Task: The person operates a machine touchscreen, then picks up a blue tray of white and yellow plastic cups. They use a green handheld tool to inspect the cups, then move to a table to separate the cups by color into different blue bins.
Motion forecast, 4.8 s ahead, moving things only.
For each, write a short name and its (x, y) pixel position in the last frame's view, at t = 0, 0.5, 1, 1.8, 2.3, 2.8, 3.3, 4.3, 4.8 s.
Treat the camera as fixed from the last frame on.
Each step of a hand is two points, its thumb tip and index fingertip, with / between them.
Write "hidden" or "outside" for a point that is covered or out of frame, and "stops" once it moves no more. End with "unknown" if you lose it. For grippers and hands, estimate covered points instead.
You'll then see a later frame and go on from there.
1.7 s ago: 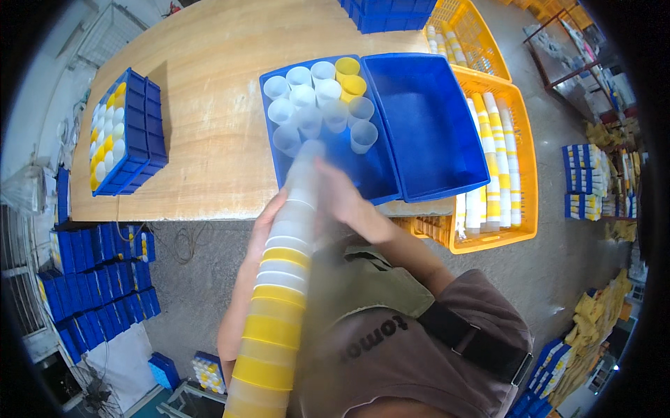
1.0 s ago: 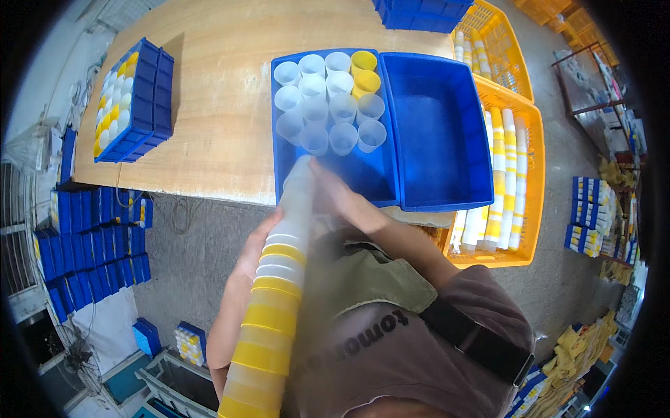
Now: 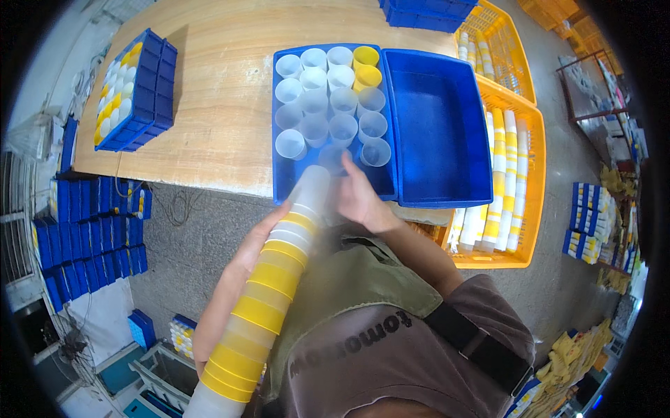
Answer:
long stack of yellow and white cups: (272, 280) (253, 285) (230, 292) (254, 303) (266, 292) (252, 304) (249, 308) (236, 272) hidden
yellow plastic cup: hidden hidden hidden hidden hidden hidden hidden (289, 178) (154, 149)
white plastic cup: hidden hidden (327, 187) (314, 155) (314, 155) (314, 155) (314, 155) hidden hidden
translucent plastic cup: hidden hidden hidden hidden (356, 154) (333, 178) (336, 178) (344, 180) hidden
white plastic cup: hidden hidden hidden hidden hidden hidden (329, 171) (313, 153) hidden
left hand: (285, 203)/(307, 222) (263, 214)/(289, 225) (222, 229)/(254, 230) (295, 257)/(296, 237) (270, 267)/(290, 237) (265, 260)/(267, 237) (265, 262)/(267, 228) (184, 202)/(199, 197) (306, 179)/(342, 190)
right hand: (333, 159)/(313, 173) (306, 171)/(288, 182) (327, 157)/(311, 167) (332, 238)/(322, 207) (347, 177)/(341, 156) (342, 196)/(344, 172) (331, 190)/(326, 159) (296, 201)/(289, 176) (488, 184)/(492, 178)

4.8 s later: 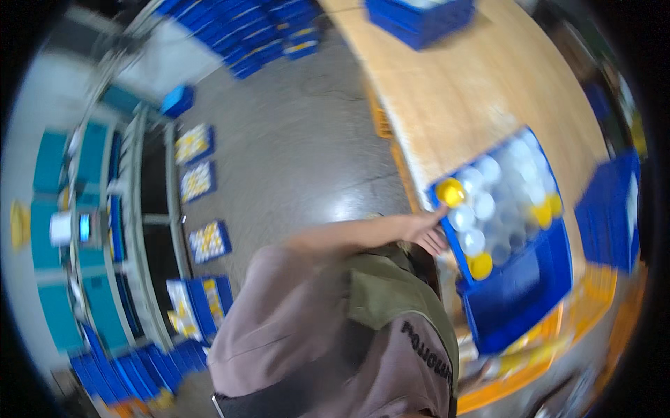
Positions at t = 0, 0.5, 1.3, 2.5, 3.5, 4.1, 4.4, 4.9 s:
blue plastic bin: (498, 204) (503, 200) (436, 51) stops
empty blue plastic bin: (519, 289) (526, 283) (492, 117) (501, 134) (480, 183) stops
blue plastic bin: hidden hidden hidden (619, 245) (511, 286) stops
short stack of yellow cups: hidden hidden hidden (629, 208) (512, 239) (521, 222) (524, 212) (523, 232)
short stack of white cups: hidden hidden hidden (635, 232) (527, 262) (548, 281) (559, 293) (549, 286)
left hand: (447, 202)/(443, 234) (464, 214)/(458, 225) (412, 185)/(409, 188) (460, 202)/(452, 191) (488, 264)/(501, 255) (538, 221)/(538, 222) (552, 213)/(553, 211) (541, 232)/(545, 235)
right hand: (493, 350)/(497, 351) (504, 307)/(508, 305) (493, 153)/(495, 159) (595, 256)/(607, 255) (520, 274)/(530, 270) (543, 293)/(549, 288) (551, 315)/(566, 309) (546, 287)/(546, 287)

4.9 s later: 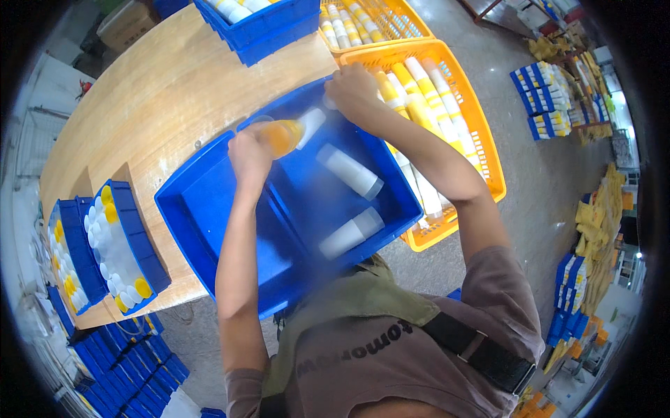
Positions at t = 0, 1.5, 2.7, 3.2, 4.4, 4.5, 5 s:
short stack of yellow cups: (276, 138) (283, 159) hidden hidden hidden hidden hidden
short stack of white cups: (350, 171) (350, 171) (350, 171) (346, 171) (314, 203) (311, 212) hidden
short stack of translucent cups: (351, 233) (351, 233) (351, 233) (351, 233) (345, 235) (347, 233) (361, 213)
left hand: (263, 135)/(269, 124) (261, 155)/(260, 150) (259, 153)/(247, 144) (351, 224)/(339, 184) (287, 196)/(290, 185) (285, 201)/(288, 188) (344, 241)/(353, 209)
right hand: (338, 95)/(339, 93) (336, 90)/(327, 86) (294, 130)/(293, 120) (340, 169)/(337, 164) (341, 251)/(331, 231) (343, 251)/(333, 232) (368, 187)/(348, 199)

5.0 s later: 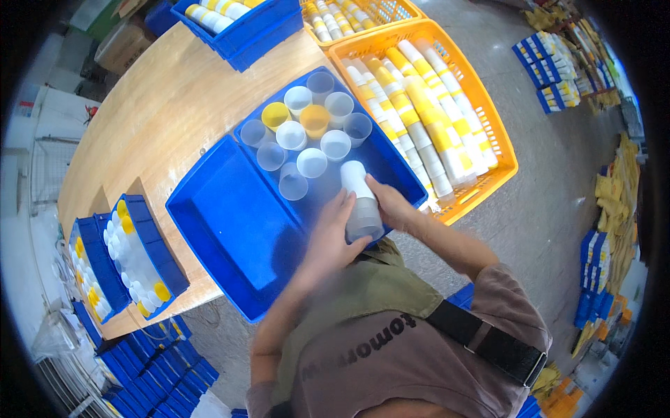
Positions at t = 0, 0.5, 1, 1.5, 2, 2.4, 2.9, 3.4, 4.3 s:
short stack of translucent cups: (360, 201) (354, 214) (333, 218) (336, 255) (298, 201) hidden hidden hidden hidden
stack of white and yellow cups: hidden hidden hidden hidden hidden (205, 17) (216, 29) (200, 0) (340, 322)
left hand: (347, 230)/(353, 198) (326, 227)/(340, 207) (321, 216)/(322, 203) (319, 250)/(328, 239) (307, 200)/(298, 191) (324, 230)/(284, 214) (324, 232)/(291, 227) (318, 231)/(278, 225) (335, 286)/(356, 276)
right hand: (368, 175)/(351, 189) (360, 181)/(334, 200) (367, 183)/(360, 193) (316, 216)/(304, 209) (377, 184)/(371, 178) (280, 66)/(279, 52) (236, 51)/(253, 39) (217, 38)/(228, 9) (380, 174)/(356, 186)

